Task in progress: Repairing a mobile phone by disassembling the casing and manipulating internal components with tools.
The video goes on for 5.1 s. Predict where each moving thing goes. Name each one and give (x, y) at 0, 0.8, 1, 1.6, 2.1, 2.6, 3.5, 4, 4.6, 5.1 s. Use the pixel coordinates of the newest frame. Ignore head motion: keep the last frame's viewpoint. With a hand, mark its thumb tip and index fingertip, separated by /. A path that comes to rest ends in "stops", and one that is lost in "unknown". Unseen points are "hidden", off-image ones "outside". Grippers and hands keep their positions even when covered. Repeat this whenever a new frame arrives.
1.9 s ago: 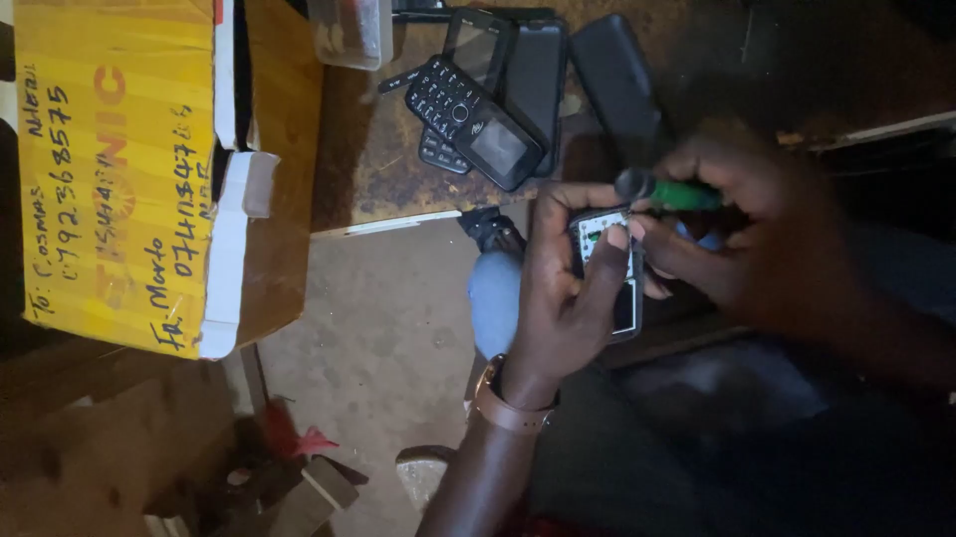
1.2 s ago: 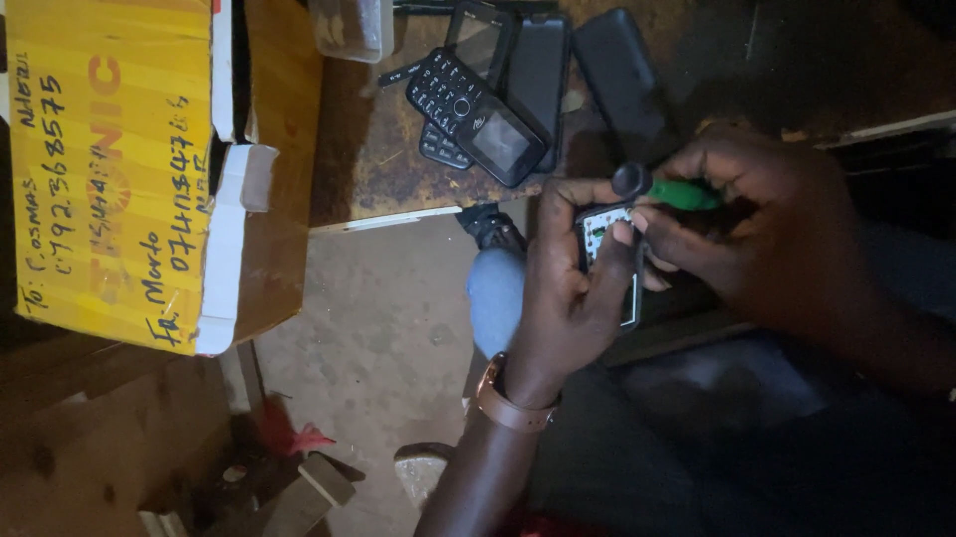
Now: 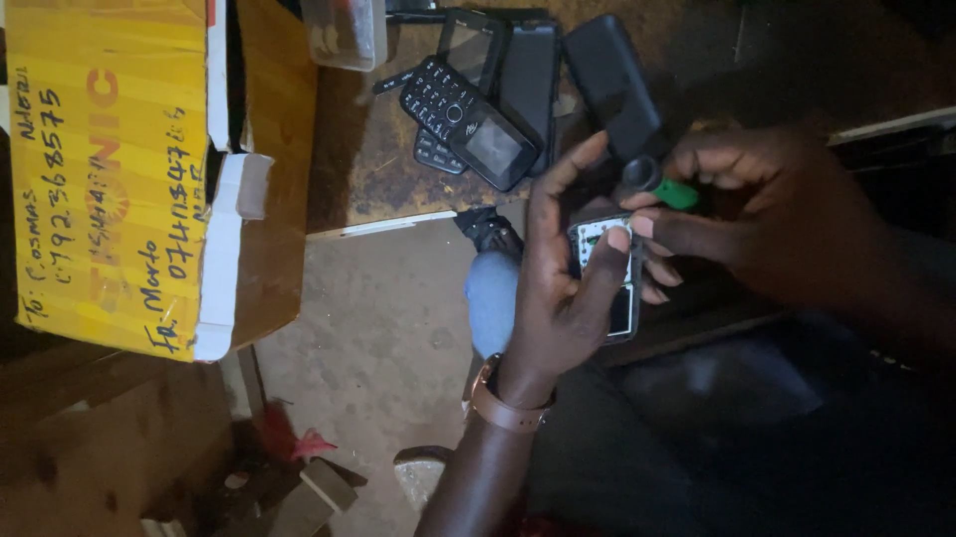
opened phone with exposed keypad board: (608, 274) (610, 274) (610, 275) (625, 281) stops
green-handled screwdriver: (672, 191) (674, 188) (674, 185) (687, 173) (684, 176) (684, 175) (686, 170) stops
left hand: (623, 241)/(595, 148) (626, 238)/(598, 149) (631, 234)/(606, 148) (650, 287)/(614, 152) (669, 282)/(604, 140) (670, 283)/(607, 143) (646, 280)/(611, 145) (643, 277)/(610, 143) (632, 268)/(601, 149) (633, 266)/(604, 148)
right hand: (639, 227)/(642, 220) (640, 231)/(645, 215) (638, 228)/(650, 217) (648, 224)/(652, 223) (648, 227)/(659, 232) (647, 221)/(654, 229) (647, 221)/(659, 222) (646, 220)/(660, 227) (654, 219)/(654, 219) (650, 227)/(656, 229)

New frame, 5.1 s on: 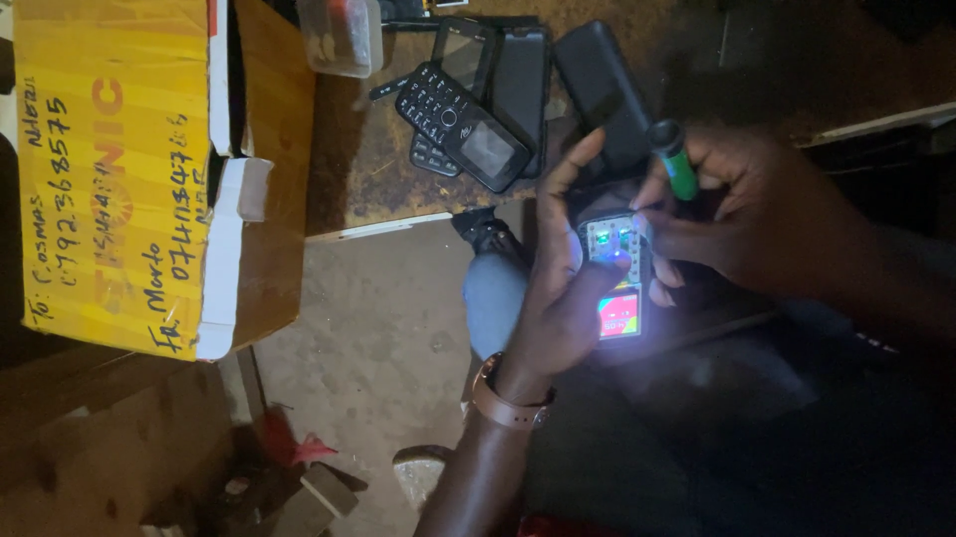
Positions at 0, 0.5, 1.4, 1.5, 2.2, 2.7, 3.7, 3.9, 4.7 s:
opened phone with exposed keypad board: (615, 277) (609, 276) (604, 277) (600, 278) (600, 274) (574, 273) (564, 267) (564, 258) (547, 261)
green-handled screwdriver: (678, 170) (676, 166) (684, 160) (688, 175) outside (772, 11) hidden hidden hidden
left hand: (623, 262)/(593, 148) (626, 257)/(588, 146) (614, 259)/(577, 140) (601, 244)/(583, 145) (623, 195)/(623, 201) (579, 221)/(574, 196) (567, 209)/(573, 192) (565, 206)/(576, 180) (546, 206)/(553, 182)
right hand: (639, 225)/(645, 227) (642, 225)/(647, 214) (652, 212)/(633, 199) (649, 227)/(654, 212) (909, 7)/(913, 7) (809, 21)/outside outside outside unknown

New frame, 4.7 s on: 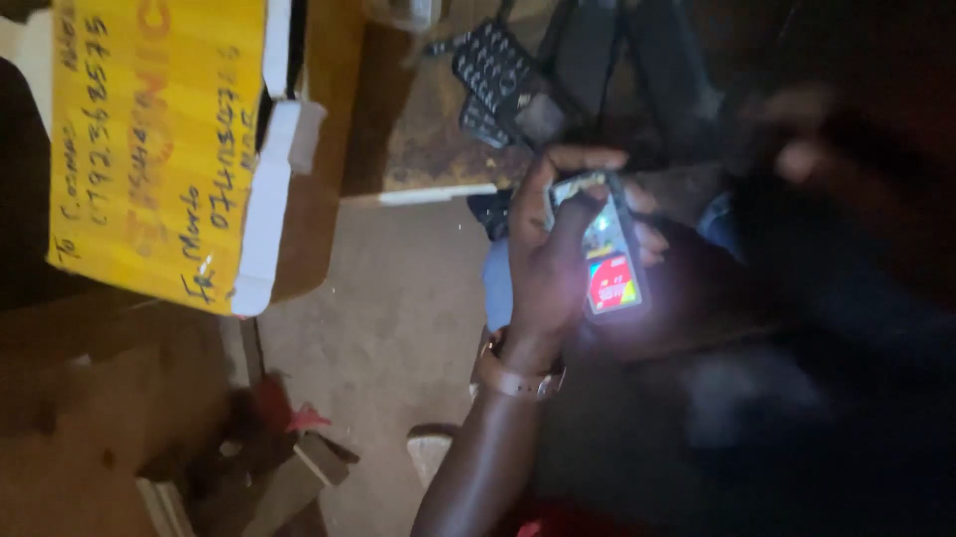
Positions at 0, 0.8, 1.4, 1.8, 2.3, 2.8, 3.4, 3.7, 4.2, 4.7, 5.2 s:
opened phone with exposed keypad board: (599, 246) (618, 256) (623, 263) (627, 267) (623, 262) (627, 265) (625, 263) (629, 266) (638, 271) stops
black tweezers: hidden (685, 205) (684, 212) (685, 220) (685, 217) (714, 202) (686, 212) (727, 171) (687, 206) stops
left hand: (606, 189)/(615, 164) (621, 209)/(636, 185) (624, 209)/(643, 184) (625, 211)/(644, 186) (626, 212)/(642, 186) (637, 212)/(645, 189) (629, 212)/(641, 186) (643, 217)/(648, 195) (657, 223)/(663, 201) stops

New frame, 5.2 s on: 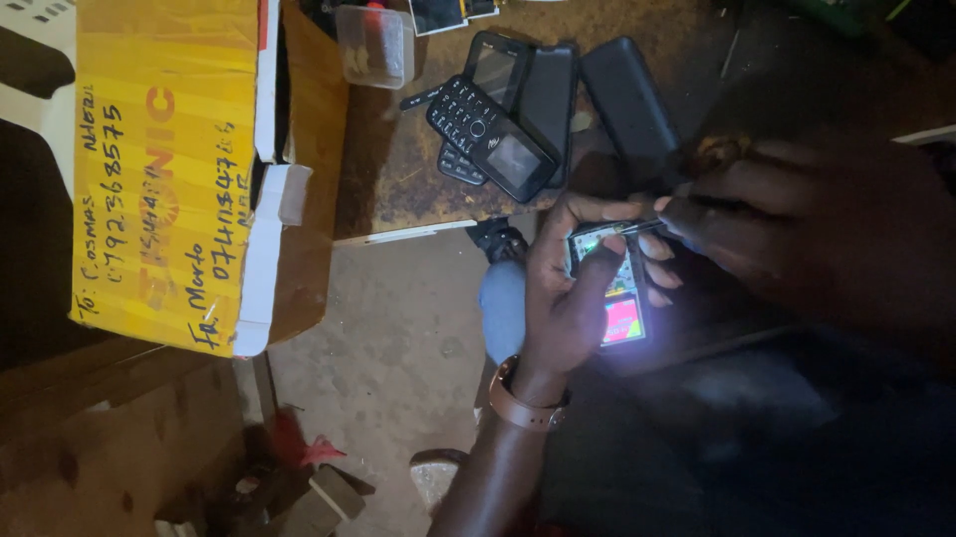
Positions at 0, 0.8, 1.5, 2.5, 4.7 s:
opened phone with exposed keypad board: (612, 285) (613, 286) (602, 275) (589, 283) (592, 272)
black tweezers: (654, 224) (694, 177) hidden hidden hidden
clear plastic bottle: hidden hidden hidden outside (821, 25)
small white scrap of tissue: hidden hidden outside outside (745, 102)
left hand: (619, 238)/(628, 217) (622, 241)/(633, 220) (600, 228)/(600, 201) (582, 227)/(576, 205) (587, 217)/(595, 189)
right hand: (698, 242)/(666, 202) (730, 202)/(714, 156) (836, 66)/(842, 40) outside outside

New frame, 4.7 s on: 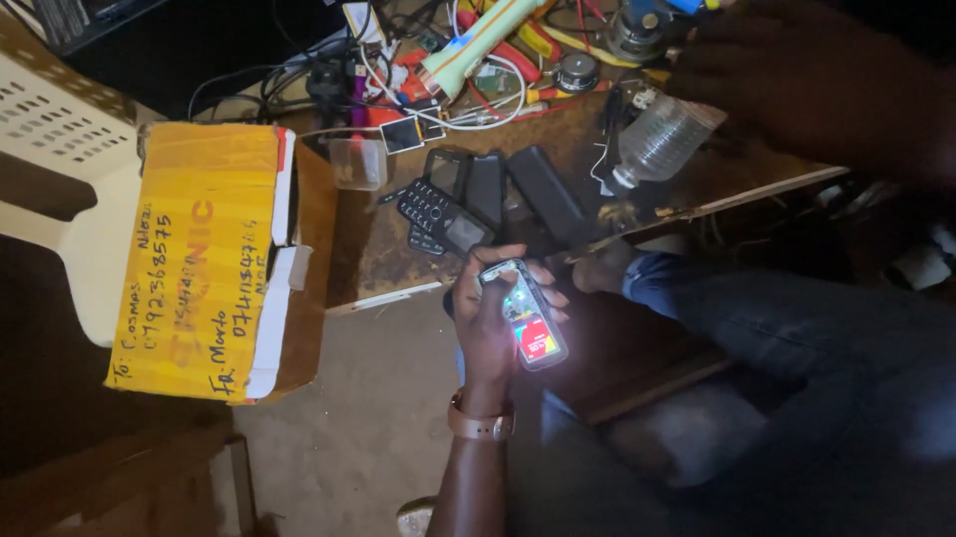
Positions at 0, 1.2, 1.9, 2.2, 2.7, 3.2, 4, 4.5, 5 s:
opened phone with exposed keypad board: (526, 315) (528, 312) (523, 312) (530, 319) (532, 318) (539, 316) (548, 320) (555, 320) (559, 316)
clear plastic bottle: (671, 131) hidden hidden outside stops
small white scrap of tissue: (606, 188) (606, 188) (606, 188) (615, 194) (581, 184) (623, 153) (581, 220) (560, 272) (565, 267)
left hand: (515, 272)/(521, 252) (514, 271)/(521, 251) (509, 270)/(518, 255) (520, 276)/(527, 261) (520, 269)/(529, 259) (531, 275)/(540, 266) (542, 277)/(550, 265) (557, 280)/(550, 265) (558, 281)/(542, 249)

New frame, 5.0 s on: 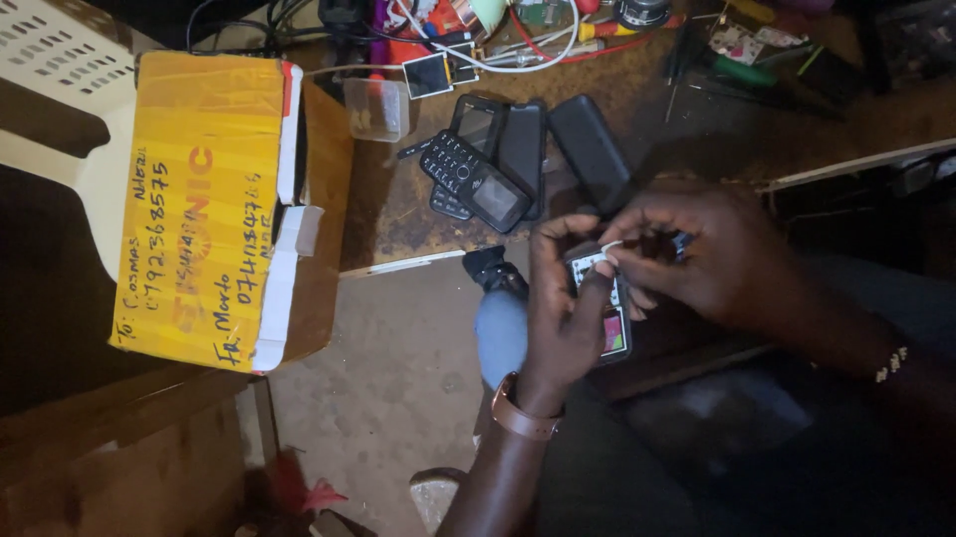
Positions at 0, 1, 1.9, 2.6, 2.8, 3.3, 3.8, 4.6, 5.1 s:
small white scrap of tissue: (611, 248) (612, 253) (615, 259) (610, 262) (643, 223) (723, 128) (704, 147) stops
white keypad dome sheet: (735, 43) (735, 43) (735, 43) (735, 43) (735, 43) (735, 43) (736, 40) (714, 70) (730, 36)
right hand: (610, 260)/(610, 249) (621, 265)/(612, 245) (618, 268)/(628, 265) (610, 262)/(634, 253) (607, 271)/(627, 253) (731, 124)/(733, 125) (769, 61)/(741, 54) (735, 64)/(768, 57) (750, 27)/(786, 49)

